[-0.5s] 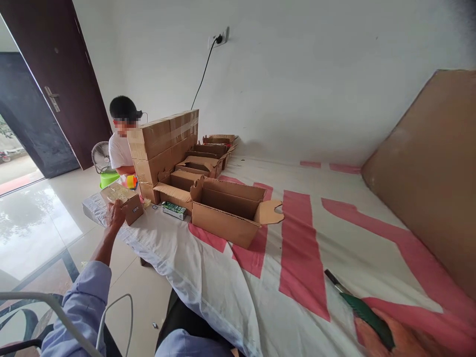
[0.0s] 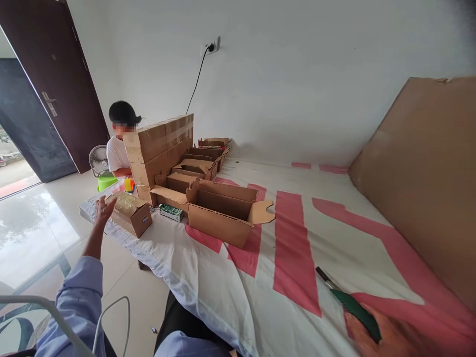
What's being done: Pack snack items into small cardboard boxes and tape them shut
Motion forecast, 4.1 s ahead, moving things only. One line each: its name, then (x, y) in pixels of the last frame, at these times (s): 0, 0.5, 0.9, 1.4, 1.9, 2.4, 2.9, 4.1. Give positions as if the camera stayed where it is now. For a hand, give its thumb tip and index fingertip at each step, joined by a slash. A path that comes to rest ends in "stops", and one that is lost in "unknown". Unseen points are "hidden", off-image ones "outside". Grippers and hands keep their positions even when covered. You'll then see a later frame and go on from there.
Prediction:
green utility knife: hidden (348, 301) (346, 298) (344, 294) (372, 292) (328, 260) (312, 260) (254, 250)
small taped cardboard box: (131, 214) (154, 228) (181, 244) (262, 280) (267, 281) stops

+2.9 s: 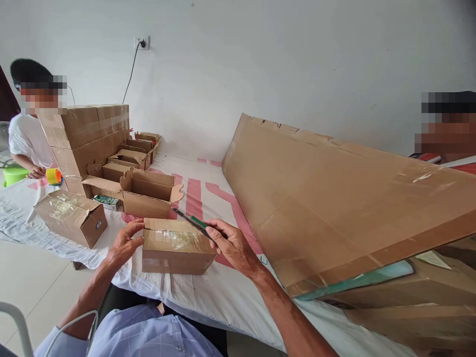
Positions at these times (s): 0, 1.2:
green utility knife: (198, 223) (168, 224)
right hand: (205, 226)/(199, 227) (177, 222)/(179, 232)

